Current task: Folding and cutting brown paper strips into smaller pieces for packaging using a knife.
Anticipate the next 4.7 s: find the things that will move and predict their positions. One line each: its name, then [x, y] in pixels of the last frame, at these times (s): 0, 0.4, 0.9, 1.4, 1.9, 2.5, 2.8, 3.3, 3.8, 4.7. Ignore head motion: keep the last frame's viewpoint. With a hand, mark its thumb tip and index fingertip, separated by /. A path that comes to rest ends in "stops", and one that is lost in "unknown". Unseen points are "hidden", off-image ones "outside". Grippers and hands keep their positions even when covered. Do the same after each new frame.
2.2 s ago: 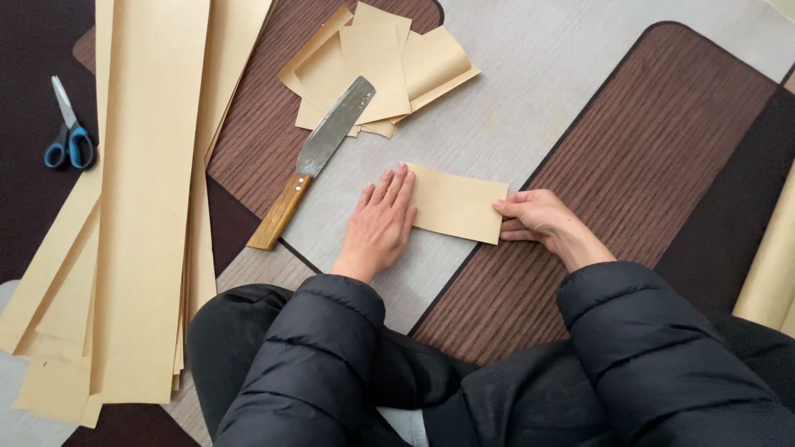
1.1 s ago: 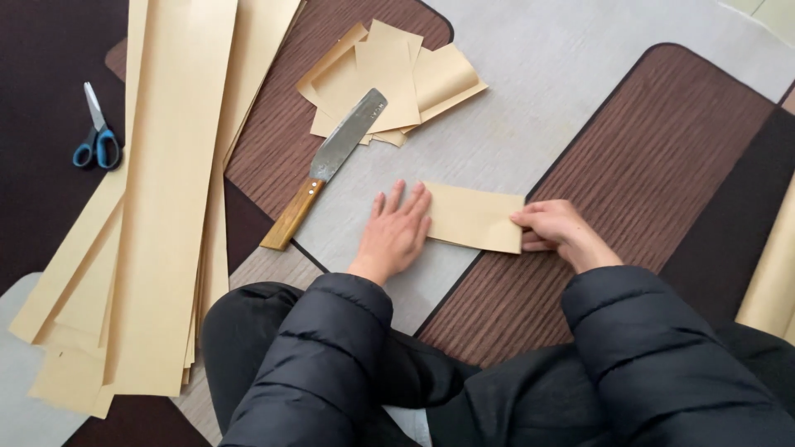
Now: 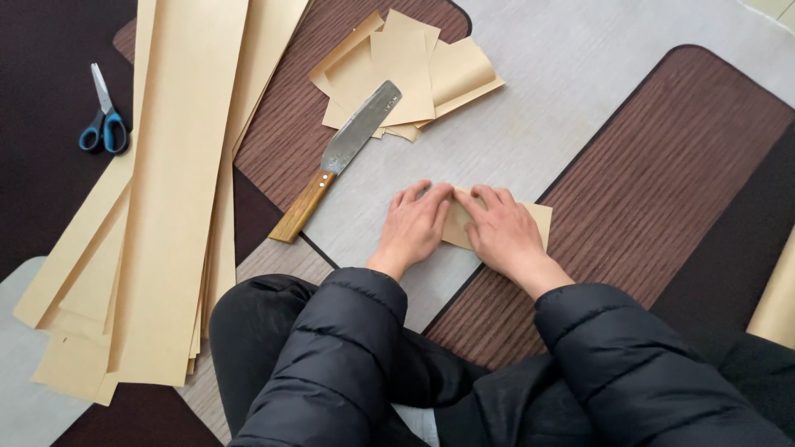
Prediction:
knife with wooden handle: [334, 161] [334, 161] [334, 161] [334, 161] [345, 165] [365, 184] [380, 205] [380, 204] [366, 236] [355, 199]
left hand: [444, 204]/[452, 189] [432, 216]/[455, 187] [427, 254]/[467, 229] [375, 192]/[369, 187] [343, 193]/[331, 169] [352, 189]/[352, 183] [357, 197]/[359, 199] [358, 198]/[360, 202] [352, 227]/[350, 236] [355, 202]/[348, 199]
right hand: [472, 225]/[461, 198] [476, 227]/[461, 197] [474, 231]/[462, 197] [467, 233]/[464, 198] [462, 236]/[470, 196] [465, 240]/[476, 196] [464, 241]/[477, 196] [463, 243]/[476, 197] stops

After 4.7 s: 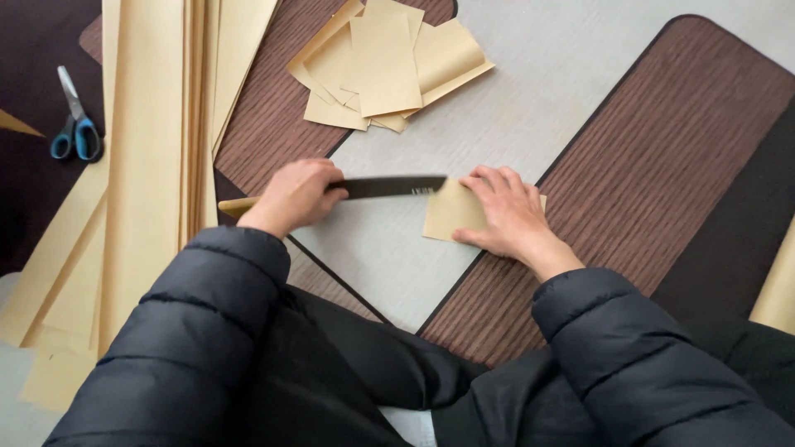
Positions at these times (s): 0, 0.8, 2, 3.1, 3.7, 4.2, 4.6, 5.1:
knife with wooden handle: [338, 191] [337, 172] [328, 187] [317, 182] [317, 182] [317, 182] [341, 172] [372, 151]
small folded brown paper: [486, 214] [485, 213] [482, 231] [495, 274] [495, 250] [484, 233] [515, 215] [630, 159]
left hand: [342, 193]/[335, 191] [343, 178]/[339, 175] [381, 184]/[374, 149] [470, 225]/[470, 224] [462, 210]/[460, 215] [421, 174]/[425, 182] [304, 191]/[298, 172] [347, 190]/[332, 161]
right hand: [455, 235]/[464, 183] [458, 234]/[467, 182] [460, 221]/[478, 184] [485, 216]/[484, 215] [523, 188]/[515, 196] [489, 239]/[496, 245] [517, 214]/[520, 219] [640, 160]/[618, 166]

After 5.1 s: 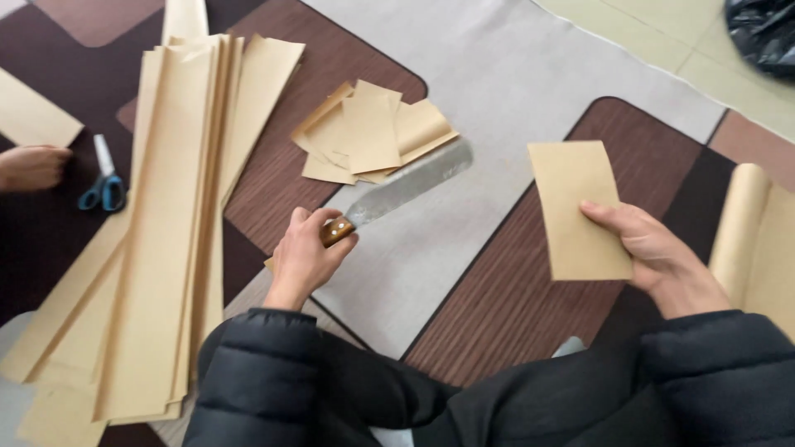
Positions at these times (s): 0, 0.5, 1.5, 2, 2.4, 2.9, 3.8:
knife with wooden handle: [370, 207] [390, 203] [393, 206] [427, 208] [422, 207] [410, 206] [421, 210]
small folded brown paper: [580, 211] [562, 206] [553, 213] [492, 236] [490, 236] [503, 229] [491, 237]
left hand: [348, 241]/[335, 217] [366, 232]/[359, 211] [367, 231]/[361, 211] [400, 234]/[392, 211] [399, 230]/[391, 209] [386, 231]/[378, 206] [395, 229]/[390, 204]
right hand: [588, 211]/[573, 217] [570, 209]/[560, 215] [558, 216]/[553, 223] [493, 239]/[502, 247] [491, 238]/[499, 248] [507, 231]/[515, 240] [496, 238]/[503, 248]

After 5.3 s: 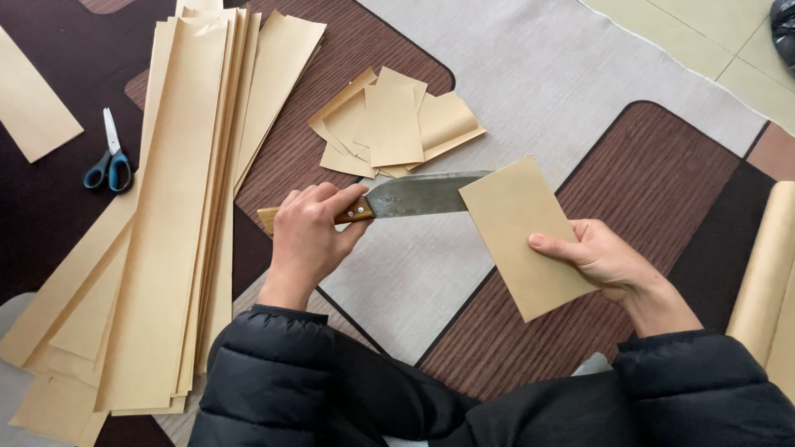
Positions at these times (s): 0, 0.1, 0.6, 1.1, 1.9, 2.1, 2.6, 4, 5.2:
knife with wooden handle: [391, 199] [400, 198] [430, 208] [404, 201] [326, 243] [341, 257] stops
small folded brown paper: [528, 238] [527, 238] [509, 251] [514, 253] [525, 229] [516, 229] [507, 229] [406, 116] [406, 116]
left hand: [364, 218]/[365, 190] [372, 221]/[374, 193] [404, 224]/[405, 198] [375, 219]/[377, 190] [298, 246]/[297, 237] [329, 234]/[327, 210] [467, 261]/[451, 240] [382, 217]/[370, 181] [161, 313]/[123, 320]
right hand: [536, 243]/[541, 250] [533, 243]/[539, 251] [515, 254]/[524, 261] [522, 256]/[530, 263] [528, 236]/[526, 241] [517, 236]/[515, 239] [510, 240]/[507, 237] [611, 199]/[601, 191] [533, 245]/[533, 230]

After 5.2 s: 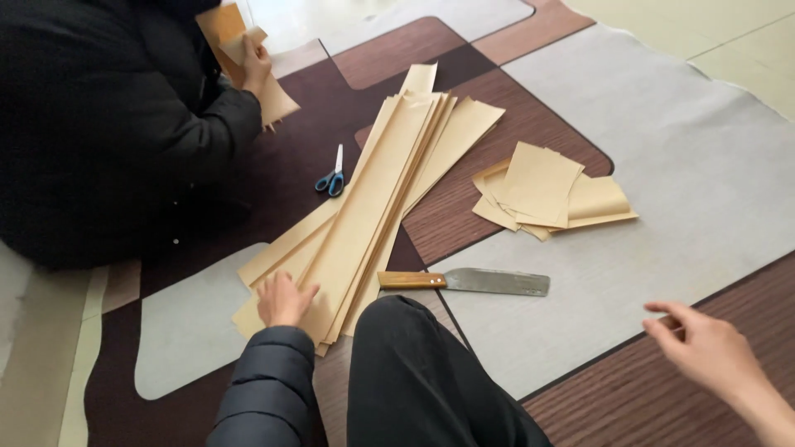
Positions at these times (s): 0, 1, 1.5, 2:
long brown paper strip: [370, 214] [387, 185] [490, 217] [563, 256]
left hand: [314, 285]/[291, 282] [361, 219]/[370, 227] [564, 282]/[566, 293] [513, 239]/[530, 245]
right hand: [651, 325]/[656, 312] [624, 328]/[621, 318] [626, 292]/[597, 294] [774, 356]/[757, 358]

